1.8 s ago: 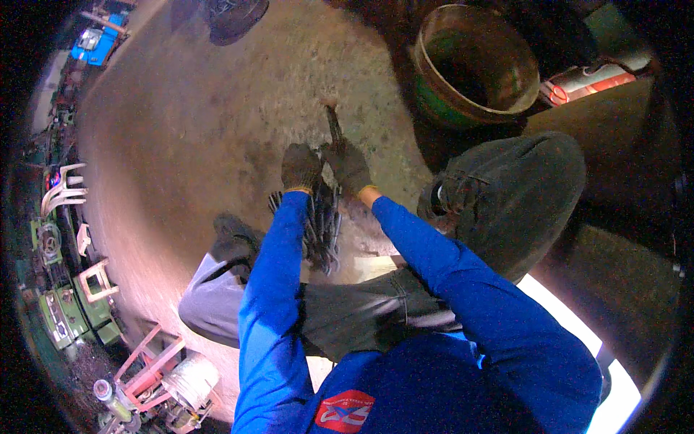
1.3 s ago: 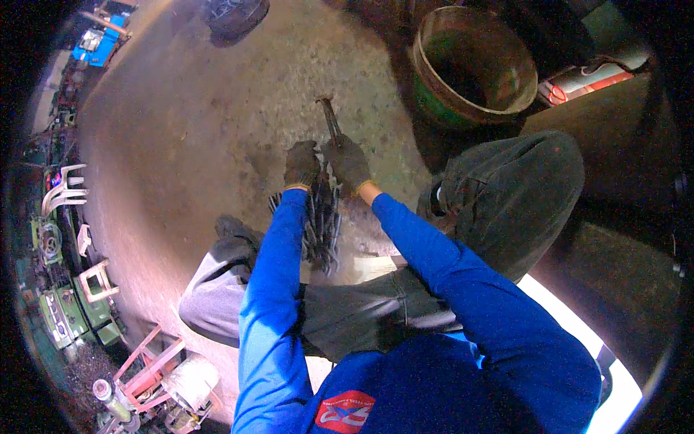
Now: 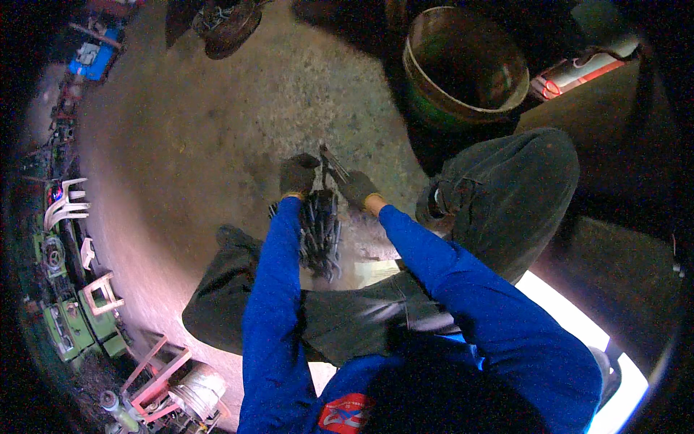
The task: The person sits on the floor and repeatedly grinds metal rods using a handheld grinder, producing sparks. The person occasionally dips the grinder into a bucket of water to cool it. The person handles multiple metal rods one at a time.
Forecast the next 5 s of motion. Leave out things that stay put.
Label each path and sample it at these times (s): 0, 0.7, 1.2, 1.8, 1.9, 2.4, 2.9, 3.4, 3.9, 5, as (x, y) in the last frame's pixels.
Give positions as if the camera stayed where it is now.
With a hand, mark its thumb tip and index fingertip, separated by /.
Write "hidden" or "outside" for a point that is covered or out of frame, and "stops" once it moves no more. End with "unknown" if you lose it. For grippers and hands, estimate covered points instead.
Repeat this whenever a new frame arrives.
metal chipping hammer: (334, 166) (332, 182) (342, 179) (348, 179) (359, 174) (368, 171) (357, 182) stops
bent metal rod with socket end: (321, 165) (315, 173) (268, 192) (226, 192) (222, 178) (213, 172) (208, 171) (189, 165) (166, 184) (185, 164)
left hand: (308, 172)/(313, 165) (310, 174)/(310, 176) (258, 198)/(257, 194) (199, 249)/(187, 251) (199, 241)/(189, 238) (194, 237)/(166, 253) (186, 223)/(168, 213) (204, 217)/(200, 204) (173, 241)/(195, 206) (203, 196)/(211, 177)
right hand: (337, 183)/(344, 181) (337, 192)/(346, 194) (345, 198)/(347, 204) (352, 197)/(352, 206) (359, 194)/(360, 202) (369, 201)/(370, 204) (368, 209)/(369, 208) (368, 214)/(368, 210) (363, 214)/(367, 215) (365, 201)/(363, 204)

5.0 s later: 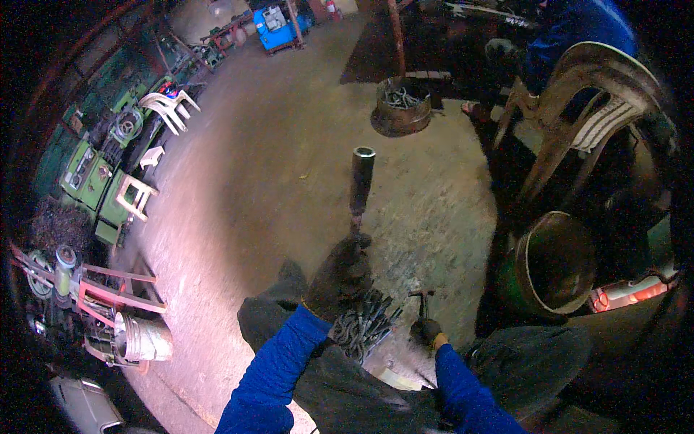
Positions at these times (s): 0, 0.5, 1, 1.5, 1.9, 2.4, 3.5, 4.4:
metal chipping hammer: (423, 306) (423, 306) (429, 303) (409, 310) (429, 302) (422, 302) (421, 305) (449, 301)
bent metal rod with socket end: (357, 217) (364, 215) (371, 214) (349, 214) (344, 287) hidden hidden hidden
left hand: (353, 251)/(368, 243) (356, 240)/(376, 238) (360, 239)/(380, 238) (369, 248)/(375, 230) (331, 306)/(332, 299) (344, 335)/(343, 330) (394, 344)/(391, 340) (405, 344)/(403, 342)
right hand: (417, 323)/(414, 325) (415, 332)/(416, 331) (421, 331)/(418, 330) (435, 319)/(433, 319) (421, 326)/(426, 324) (409, 315)/(408, 321) (420, 323)/(427, 323) (428, 321)/(430, 326)

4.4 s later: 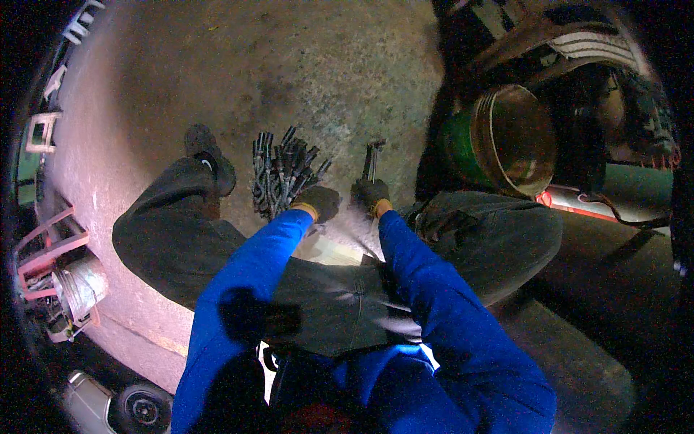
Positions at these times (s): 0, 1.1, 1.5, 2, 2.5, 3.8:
metal chipping hammer: (372, 161) (374, 151) (363, 165) (379, 165) (391, 154) (362, 171)
right hand: (349, 183)/(352, 189) (366, 171)/(373, 173) (346, 183)/(348, 188) (360, 177)/(358, 185) (368, 168)/(367, 175) (346, 193)/(349, 196)

